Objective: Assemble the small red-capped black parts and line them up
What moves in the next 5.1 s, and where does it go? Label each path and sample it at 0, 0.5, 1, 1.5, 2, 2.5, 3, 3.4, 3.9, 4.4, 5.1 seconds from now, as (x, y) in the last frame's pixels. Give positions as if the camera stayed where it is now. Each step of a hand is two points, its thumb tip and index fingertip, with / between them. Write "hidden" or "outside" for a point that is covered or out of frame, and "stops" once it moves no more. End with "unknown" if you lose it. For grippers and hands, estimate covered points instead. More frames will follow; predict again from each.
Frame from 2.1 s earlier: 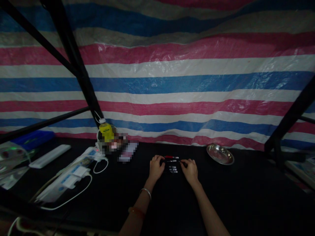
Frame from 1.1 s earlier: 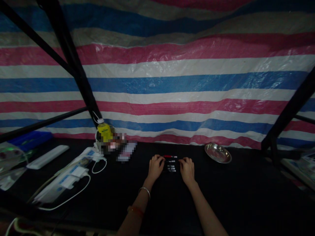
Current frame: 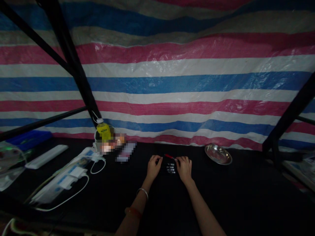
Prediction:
red pen: (171, 157) (177, 150) (169, 155) (167, 158) (167, 159) stops

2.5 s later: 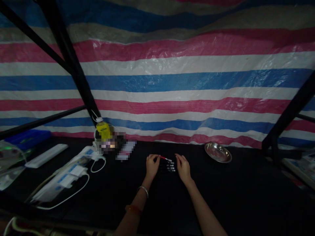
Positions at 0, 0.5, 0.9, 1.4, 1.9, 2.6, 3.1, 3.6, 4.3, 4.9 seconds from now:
left hand: (159, 155)/(160, 157) (158, 157)/(160, 158) (158, 157)/(160, 158) (158, 157)/(160, 158) (158, 158)/(159, 159) (160, 158)/(161, 158) (163, 159)/(161, 159) (171, 166)/(165, 158) (169, 163)/(165, 158) (163, 156)/(163, 157)
right hand: (177, 157)/(174, 154) (180, 156)/(179, 158) (181, 159)/(179, 158) (180, 157)/(179, 158) (182, 160)/(180, 159) (176, 162)/(173, 158) (176, 161)/(174, 159) (178, 160)/(179, 157) (179, 161)/(185, 156) (183, 160)/(182, 157)

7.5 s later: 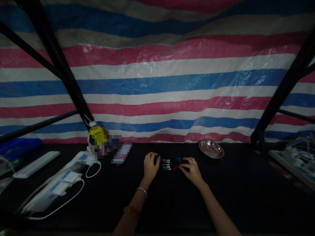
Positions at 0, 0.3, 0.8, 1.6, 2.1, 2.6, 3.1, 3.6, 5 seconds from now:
left hand: (159, 157)/(159, 156) (173, 168)/(173, 164) (185, 175)/(186, 173) (180, 170)/(183, 166) (181, 171)/(183, 166) (180, 169)/(181, 170) (178, 166)/(180, 167) (178, 166)/(181, 167) (160, 169)/(159, 167)
right hand: (181, 167)/(179, 166) (186, 160)/(185, 159) (187, 159)/(186, 156) (189, 158)/(188, 156) (187, 159)/(189, 160) (184, 161)/(186, 161) (184, 161)/(185, 161) (184, 160)/(185, 160) (182, 165)/(183, 164)

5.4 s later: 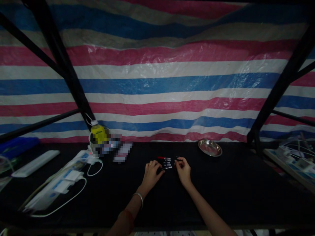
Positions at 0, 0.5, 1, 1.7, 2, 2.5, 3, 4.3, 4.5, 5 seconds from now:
black pen: (166, 168) (167, 165) (161, 163) (162, 163) (162, 164) (162, 163) (163, 168) stops
left hand: (164, 171)/(162, 168) (163, 169)/(163, 167) (158, 167)/(160, 166) (159, 166)/(158, 164) (154, 163)/(156, 166) (154, 161)/(155, 168) (153, 163)/(154, 168) (153, 163)/(153, 165) (157, 163)/(157, 164) (177, 166)/(179, 162)
right hand: (176, 160)/(177, 159) (176, 161)/(177, 160) (165, 163)/(165, 158) (167, 159)/(167, 156) (168, 163)/(169, 163) (168, 164)/(169, 164) (168, 169)/(167, 167) (182, 161)/(179, 159) (186, 162)/(184, 160) (184, 164)/(183, 161)

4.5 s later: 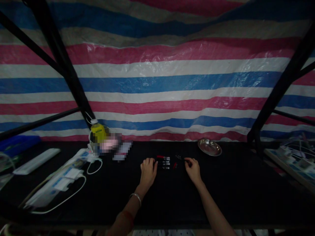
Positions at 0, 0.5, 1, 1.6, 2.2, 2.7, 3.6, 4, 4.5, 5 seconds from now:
small red clip: (175, 166) hidden hidden (178, 163) (178, 163) (180, 163) stops
left hand: (156, 162)/(156, 163) (177, 165)/(179, 161) (176, 166)/(179, 166) (177, 165)/(180, 162) (177, 166)/(181, 164) (178, 167)/(181, 166) (179, 169)/(183, 169) stops
right hand: (186, 162)/(184, 159) (184, 163)/(182, 161) (184, 162)/(182, 161) (185, 158)/(184, 157) (180, 164)/(177, 161) (181, 161)/(182, 160) stops

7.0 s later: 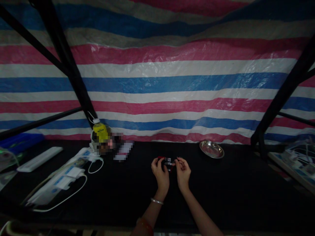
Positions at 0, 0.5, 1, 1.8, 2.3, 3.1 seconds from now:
left hand: (163, 165)/(164, 159) (165, 164)/(167, 160) (168, 164)/(170, 159) (159, 158)/(162, 161) (153, 158)/(155, 160) (154, 161)/(155, 163)
right hand: (177, 160)/(177, 158) (177, 162)/(177, 158) (174, 165)/(172, 158) (175, 162)/(174, 159) (169, 163)/(169, 162) (173, 164)/(171, 164)

